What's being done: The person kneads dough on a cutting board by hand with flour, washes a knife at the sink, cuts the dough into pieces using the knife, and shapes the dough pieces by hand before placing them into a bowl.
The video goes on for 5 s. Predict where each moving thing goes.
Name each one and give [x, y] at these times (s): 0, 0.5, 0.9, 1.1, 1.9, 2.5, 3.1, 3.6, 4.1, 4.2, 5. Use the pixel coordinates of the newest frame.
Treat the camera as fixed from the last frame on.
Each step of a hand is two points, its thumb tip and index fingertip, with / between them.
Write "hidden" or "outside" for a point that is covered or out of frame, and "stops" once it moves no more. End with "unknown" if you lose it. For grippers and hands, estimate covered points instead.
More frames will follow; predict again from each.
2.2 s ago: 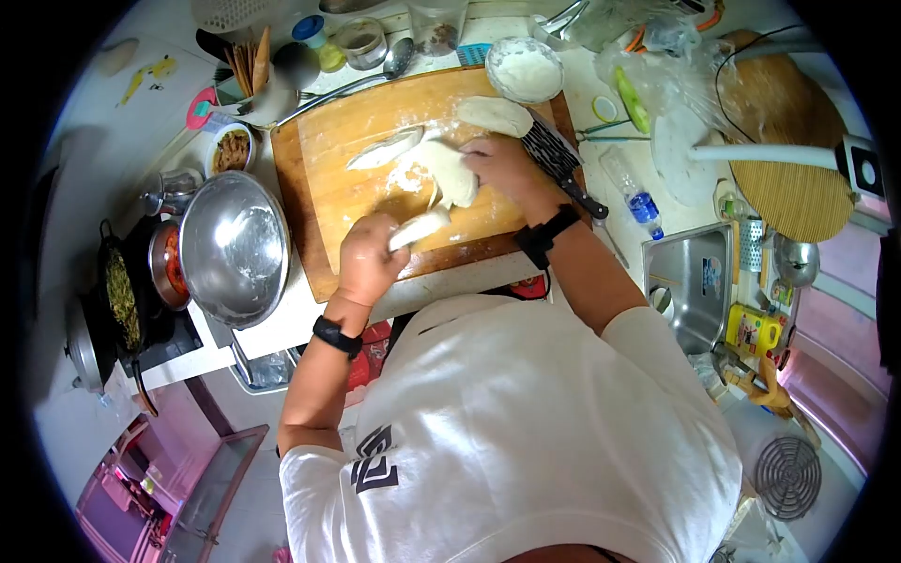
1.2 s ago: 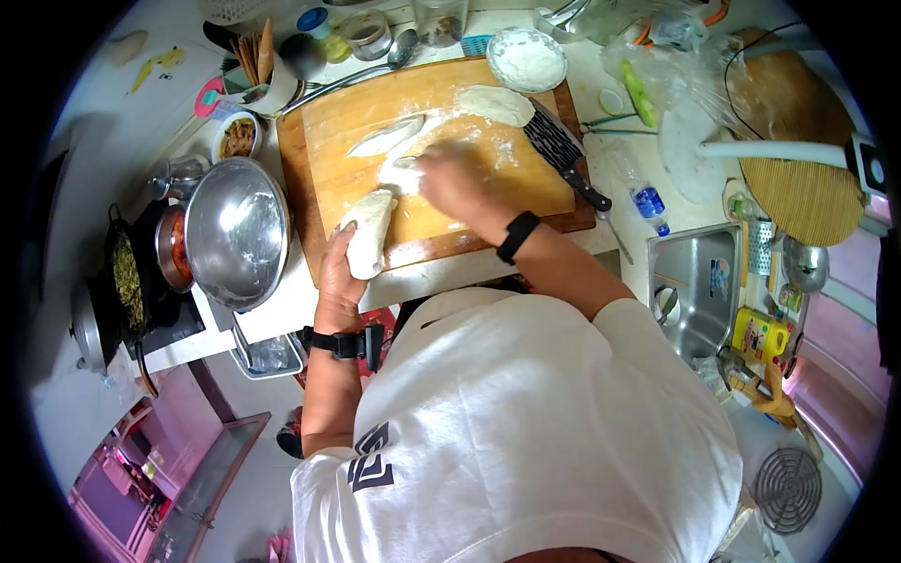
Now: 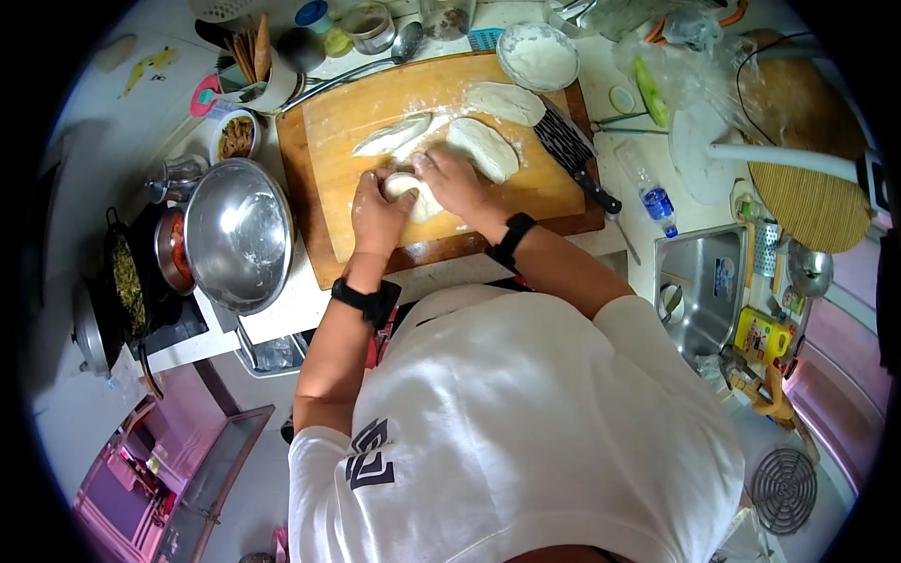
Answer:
white dough piece: [411, 194] [405, 193] [419, 215] [404, 199] [420, 188] [434, 192] [434, 195] [426, 187] [418, 205] [410, 211] [420, 223]
left hand: [413, 192]/[385, 172] [420, 204]/[403, 193] [434, 223]/[417, 194] [413, 201]/[398, 194] [418, 198]/[409, 170] [427, 203]/[420, 175] [432, 205]/[424, 178] [425, 194]/[414, 171] [419, 213]/[398, 194] [415, 218]/[396, 195] [429, 226]/[420, 194]
right hand: [414, 166]/[423, 169] [408, 180]/[415, 173] [418, 204]/[427, 195] [408, 189]/[419, 180] [416, 172]/[423, 167] [426, 162]/[432, 162] [419, 173]/[429, 172] [416, 163]/[425, 169] [416, 145]/[420, 146] [407, 166]/[412, 168] [408, 202]/[416, 191]

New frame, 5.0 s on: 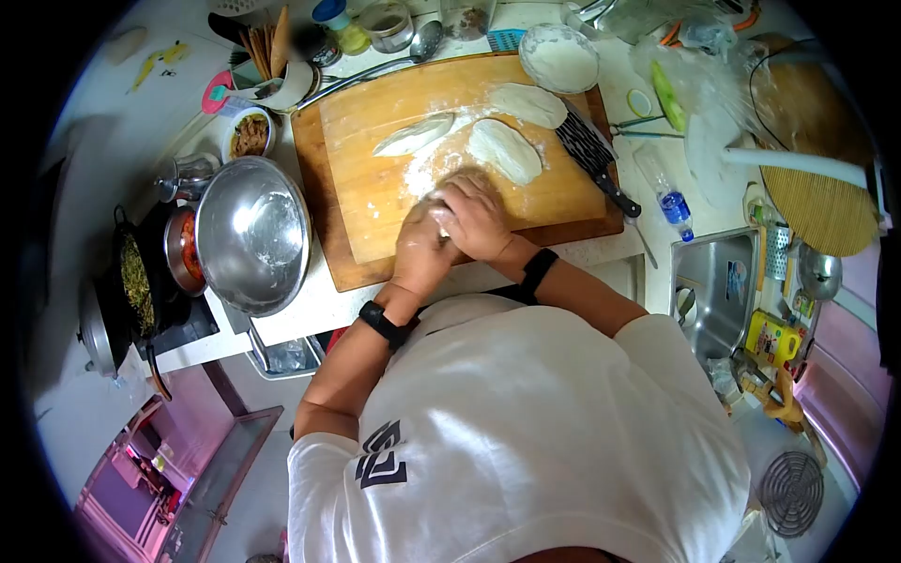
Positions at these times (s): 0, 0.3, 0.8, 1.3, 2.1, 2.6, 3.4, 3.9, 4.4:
white dough piece: [443, 225] [432, 211] [437, 197] [447, 203] [442, 206] [449, 202] [445, 202] [454, 201] [458, 223]
left hand: [452, 228]/[443, 195] [423, 221]/[413, 194] [442, 202]/[428, 179] [448, 207]/[434, 180] [447, 212]/[435, 191] [446, 208]/[439, 188] [448, 212]/[435, 186] [449, 205]/[439, 173] [466, 225]/[464, 201]
right hand: [432, 203]/[439, 192] [455, 160]/[450, 161] [433, 170]/[439, 154] [438, 171]/[442, 151] [436, 181]/[440, 154] [441, 170]/[441, 147] [439, 170]/[442, 145] [440, 167]/[443, 150] [450, 187]/[450, 165]

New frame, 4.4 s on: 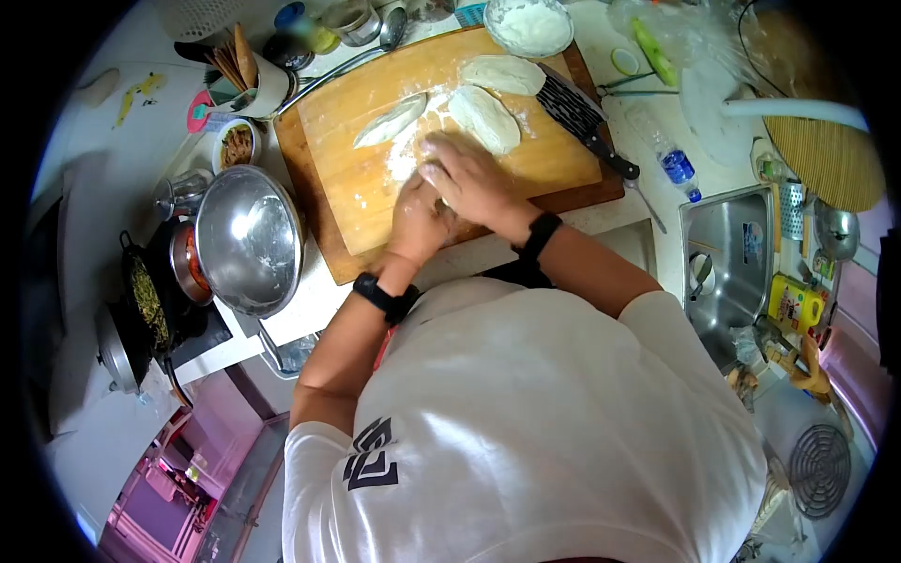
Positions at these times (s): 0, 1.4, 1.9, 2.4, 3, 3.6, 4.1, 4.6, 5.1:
white dough piece: [442, 203] [441, 190] [445, 182] [455, 192] [447, 194] [455, 186] [448, 190] [441, 195] [450, 187]
left hand: [452, 203]/[446, 179] [446, 193]/[431, 177] [448, 190]/[432, 164] [452, 197]/[442, 168] [456, 204]/[439, 184] [450, 193]/[441, 174] [470, 205]/[461, 181] [451, 203]/[438, 181] [446, 188]/[437, 177]
right hand: [427, 167]/[427, 145] [424, 160]/[421, 136] [420, 149]/[423, 124] [430, 153]/[428, 137] [428, 165]/[430, 135] [425, 154]/[427, 131] [432, 175]/[433, 148] [431, 175]/[434, 143] [421, 152]/[423, 125]

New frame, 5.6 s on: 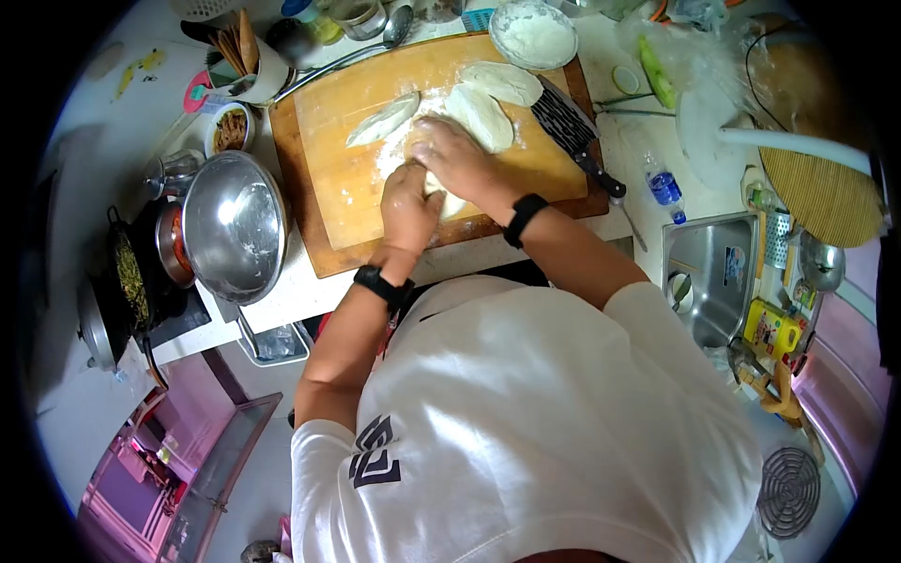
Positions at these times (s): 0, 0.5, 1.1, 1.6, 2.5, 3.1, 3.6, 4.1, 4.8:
white dough piece: [441, 190] [439, 197] [341, 161] [314, 111] [262, 207] stops
white dough piece: [480, 117] [480, 117] [475, 113] [466, 110] [448, 143] [387, 163] [429, 204] [428, 186] [412, 178]
left hand: [440, 193]/[428, 172] [445, 206]/[436, 184] [334, 155]/[329, 154] [315, 117]/[291, 113] [316, 206]/[299, 192] [393, 183]/[359, 163] [434, 204]/[420, 191] [431, 208]/[422, 182] [424, 188]/[410, 168]
right hand: [412, 155]/[418, 125] [425, 166]/[426, 145] [479, 139]/[498, 107] [473, 138]/[480, 102] [463, 164]/[465, 126] [417, 182]/[402, 162] [414, 187]/[424, 171] [416, 139]/[420, 143] [412, 166]/[426, 160]

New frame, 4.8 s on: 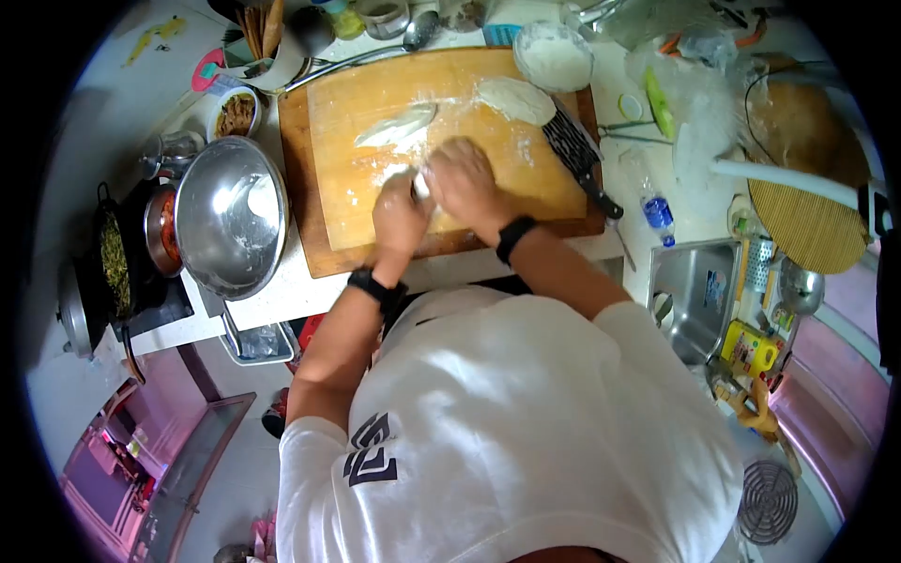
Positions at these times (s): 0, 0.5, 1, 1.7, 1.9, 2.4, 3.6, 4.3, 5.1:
white dough piece: [422, 184] [427, 187] [427, 185] [440, 199] [443, 192] [450, 192] [458, 183] [443, 191] [450, 192]
left hand: [432, 195]/[421, 174] [440, 200]/[425, 174] [433, 188]/[412, 165] [453, 212]/[453, 179] [440, 191]/[434, 169] [446, 195]/[445, 171] [455, 181]/[445, 154] [446, 198]/[437, 171] [454, 202]/[448, 178]
right hand: [424, 172]/[438, 168] [431, 166]/[433, 146] [427, 158]/[434, 133] [433, 183]/[443, 154] [430, 148]/[440, 121] [434, 148]/[445, 127] [445, 135]/[453, 114] [439, 158]/[448, 133] [442, 159]/[453, 134]

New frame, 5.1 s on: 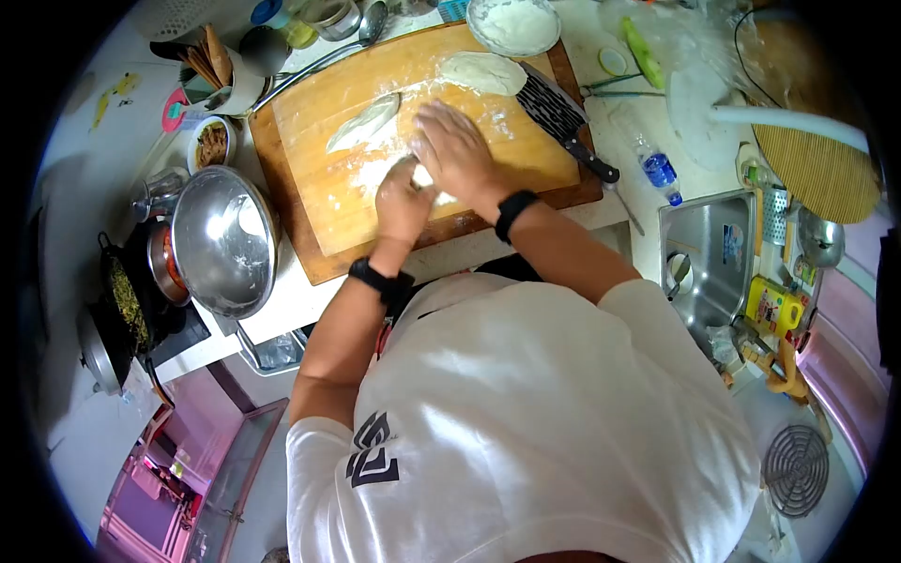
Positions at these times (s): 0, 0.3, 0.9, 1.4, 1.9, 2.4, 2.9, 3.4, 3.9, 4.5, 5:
white dough piece: [428, 180] [429, 188] [444, 177] [451, 183] [440, 187] [442, 175] [459, 172] [477, 175] [245, 249] [226, 275] [226, 275]
white dough piece: [483, 73] [483, 73] [483, 73] [483, 73] [483, 73] [483, 73] [483, 73] [483, 73] [481, 73] [476, 78] [413, 158]
left hand: [435, 190]/[425, 167] [446, 193]/[436, 161] [440, 177]/[429, 157] [452, 188]/[449, 163] [451, 193]/[445, 167] [443, 180]/[436, 162] [446, 172]/[441, 155] [480, 189]/[477, 156] [256, 247]/[234, 242] [333, 233]/[326, 216] [405, 176]/[402, 161]
right hand: [412, 149]/[420, 121] [416, 168]/[423, 138] [419, 130]/[423, 106] [422, 138]/[429, 119] [424, 168]/[431, 136] [426, 141]/[430, 115] [428, 129]/[438, 99] [466, 142]/[474, 118] [502, 103]/[513, 80] [470, 105]/[498, 78] [433, 183]/[438, 155]

